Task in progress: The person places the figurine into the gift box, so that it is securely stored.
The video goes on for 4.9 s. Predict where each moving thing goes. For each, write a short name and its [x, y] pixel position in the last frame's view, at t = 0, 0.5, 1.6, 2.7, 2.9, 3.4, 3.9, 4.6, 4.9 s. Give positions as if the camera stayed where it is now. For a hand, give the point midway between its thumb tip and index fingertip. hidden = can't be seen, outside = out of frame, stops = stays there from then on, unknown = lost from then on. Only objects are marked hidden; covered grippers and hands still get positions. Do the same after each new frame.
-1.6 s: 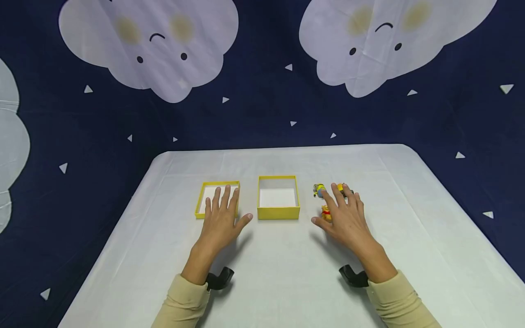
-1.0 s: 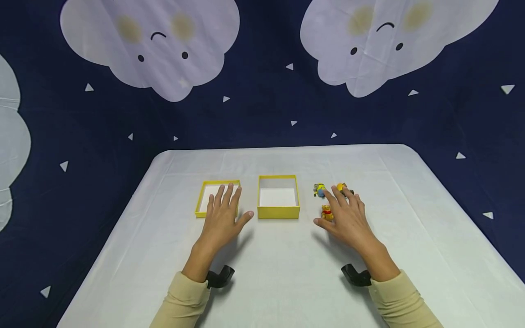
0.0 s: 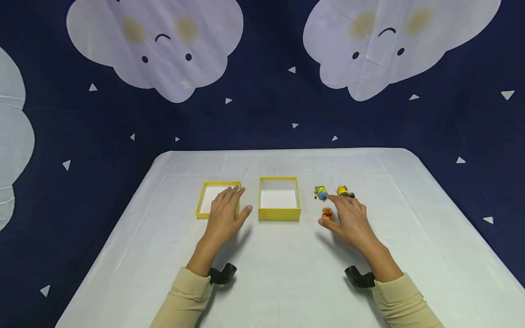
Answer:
Winnie the Pooh figurine: [327, 214] [327, 214] [327, 214] [327, 214] [327, 214] [327, 215] [327, 215] [322, 211] [318, 209]
left hand: [248, 197] [250, 197] [258, 194] [261, 194] [261, 195] stops

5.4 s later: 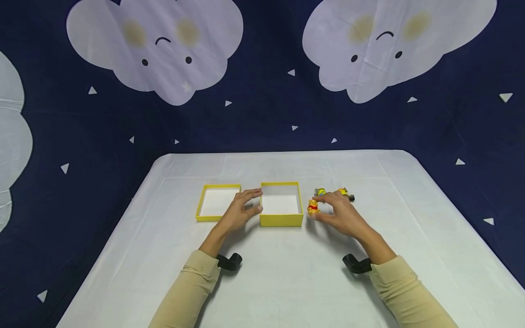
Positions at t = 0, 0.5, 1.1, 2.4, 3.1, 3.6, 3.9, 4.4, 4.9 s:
Winnie the Pooh figurine: [313, 208] [306, 203] [296, 199] [276, 198] [270, 201] [269, 204] [268, 205] stops
right hand: [313, 208] [306, 203] [296, 198] [276, 198] [270, 201] [267, 203] [267, 206] [267, 209] [267, 210]

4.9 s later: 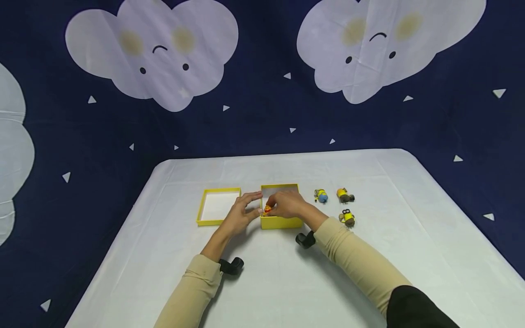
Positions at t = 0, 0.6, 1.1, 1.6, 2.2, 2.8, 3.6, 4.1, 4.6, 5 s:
right hand: [267, 212] [267, 213] [267, 214] [267, 213] [269, 207] [279, 200] [308, 197] [326, 200] [338, 206] [341, 210]

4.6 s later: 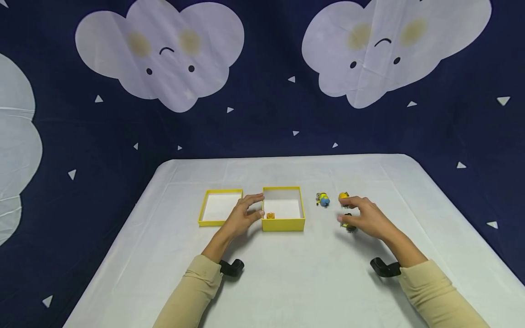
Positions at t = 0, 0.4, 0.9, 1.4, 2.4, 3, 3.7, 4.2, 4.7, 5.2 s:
yellow minion figurine with dark goggles: [349, 222] [349, 222] [349, 222] [350, 221] [349, 220] [336, 213] [318, 204] [309, 201] [303, 200] [296, 200]
right hand: [340, 210] [343, 213] [347, 218] [348, 220] [348, 221] [335, 213] [318, 204] [308, 201] [302, 200] [295, 201]

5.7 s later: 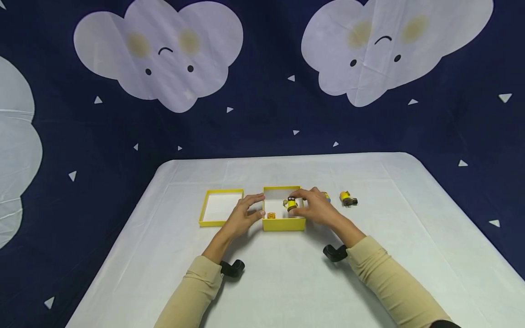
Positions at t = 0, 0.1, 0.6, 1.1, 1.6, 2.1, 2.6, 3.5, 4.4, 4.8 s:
yellow minion figurine with dark goggles: [291, 204] [291, 205] [290, 208] [288, 211] [289, 213] stops
right hand: [291, 205] [290, 205] [289, 208] [288, 211] [290, 214] [291, 214] [291, 214] [290, 216] [289, 207] [294, 199]

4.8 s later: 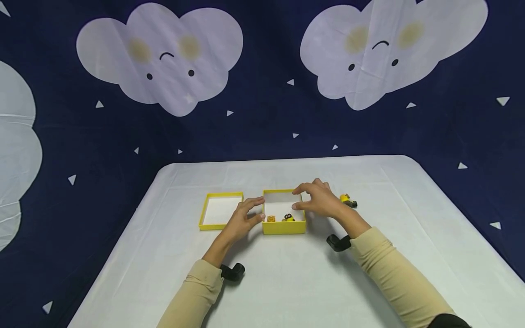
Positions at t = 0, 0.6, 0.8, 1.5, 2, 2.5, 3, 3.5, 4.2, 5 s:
minion figurine in blue overalls: [325, 200] [325, 200] [325, 200] [325, 200] [325, 200] [324, 200] [324, 201] [326, 200] [326, 196] [311, 191]
right hand: [293, 201] [309, 187] [314, 187] [323, 191] [324, 197] [324, 200] [322, 201] [325, 200] [326, 197] [311, 193]

